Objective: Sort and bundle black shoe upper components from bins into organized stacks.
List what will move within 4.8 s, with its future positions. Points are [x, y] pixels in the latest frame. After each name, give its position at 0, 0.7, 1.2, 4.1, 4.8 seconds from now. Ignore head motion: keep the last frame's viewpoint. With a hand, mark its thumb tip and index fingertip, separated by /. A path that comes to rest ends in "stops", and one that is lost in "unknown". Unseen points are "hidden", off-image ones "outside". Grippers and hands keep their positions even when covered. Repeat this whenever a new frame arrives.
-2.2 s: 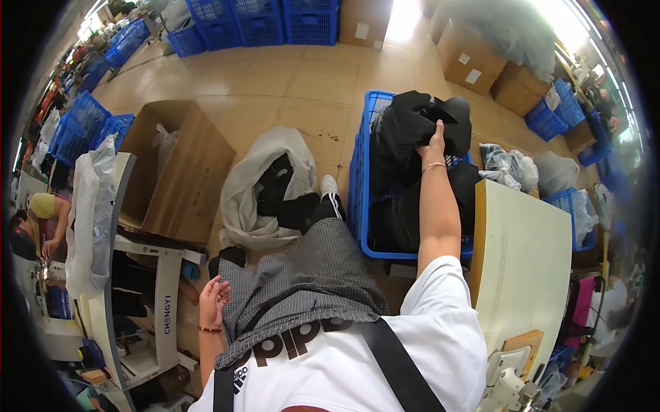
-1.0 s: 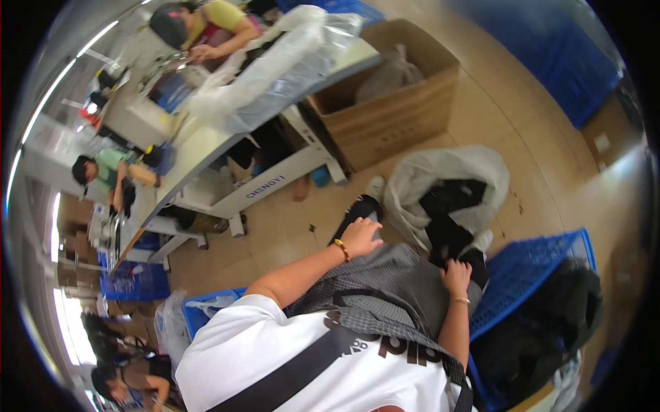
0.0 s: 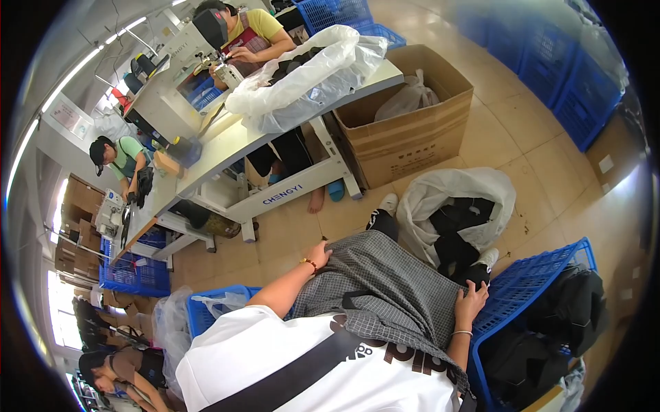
banded bundle of black grey-edged shoe pieces: hidden hidden hidden [430, 226] [424, 270]
white sack of black shoe pieces: [456, 216] [456, 216] [461, 207] [459, 194] [459, 194]
left hand: [332, 251]/[328, 244] [432, 224]/[434, 217] [470, 195]/[465, 194] [427, 213]/[437, 220] [412, 295]/[424, 274]
right hand: [462, 292]/[472, 281] [460, 229]/[465, 227] [482, 195]/[487, 193] [464, 213]/[453, 219] [411, 294]/[428, 275]

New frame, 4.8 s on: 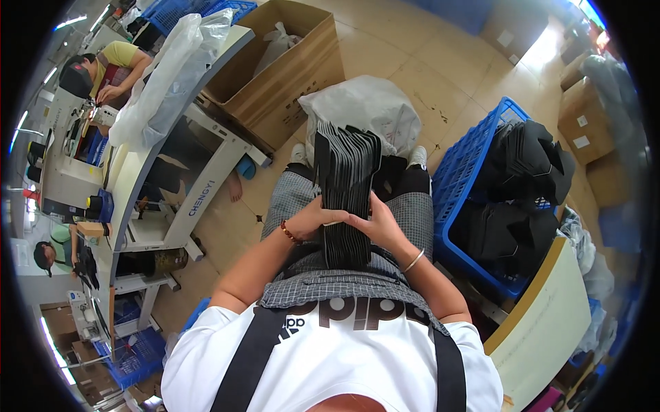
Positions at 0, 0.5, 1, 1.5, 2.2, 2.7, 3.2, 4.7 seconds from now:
banded bundle of black grey-edged shoe pieces: [346, 191] [332, 187] [325, 193] [317, 191] [313, 195] [321, 191] [320, 196] [320, 196]
left hand: [347, 219]/[350, 195] [326, 226]/[349, 198] [299, 198]/[334, 188] [296, 182]/[329, 169] [305, 200]/[339, 181] [302, 196]/[341, 175] [311, 203]/[341, 178] [327, 201]/[339, 173]
right hand: [344, 219]/[354, 194] [353, 199]/[392, 151] [327, 215]/[292, 169] [303, 211]/[268, 173] [318, 209]/[298, 163] [317, 209]/[296, 177] [326, 201]/[314, 155] [314, 203]/[307, 159]

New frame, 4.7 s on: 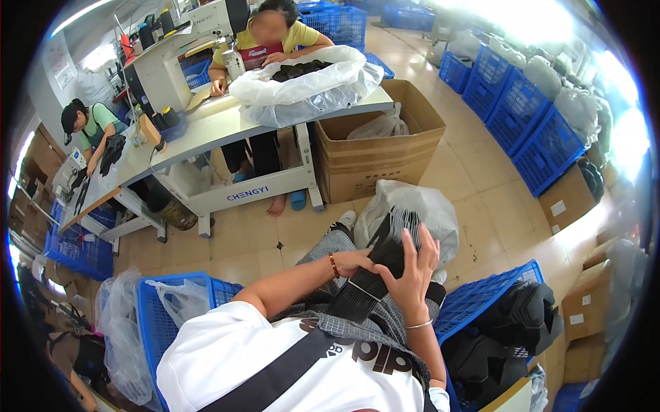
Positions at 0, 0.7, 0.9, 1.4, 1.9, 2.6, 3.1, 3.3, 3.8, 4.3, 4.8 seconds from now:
banded bundle of black grey-edged shoe pieces: [382, 264] [377, 261] [380, 263] [391, 270] [393, 271] [388, 263] [389, 264] [388, 263] [389, 263] [392, 256] [398, 248]
left hand: [379, 270]/[396, 255] [359, 249]/[378, 250] [360, 260]/[383, 256] [380, 278]/[401, 260] [375, 280]/[403, 263] [379, 271]/[401, 263] [386, 269]/[409, 267] [387, 268]/[409, 267] [388, 263]/[410, 266] [386, 258]/[403, 260] [406, 274]/[400, 261]
right hand: [381, 266]/[403, 233] [362, 284]/[400, 267] [365, 289]/[403, 263] [389, 288]/[415, 243] [387, 291]/[405, 247] [385, 280]/[414, 239] [389, 276]/[402, 238] [390, 276]/[400, 239] [387, 271]/[393, 236] [390, 272]/[402, 234] [398, 280]/[406, 264]

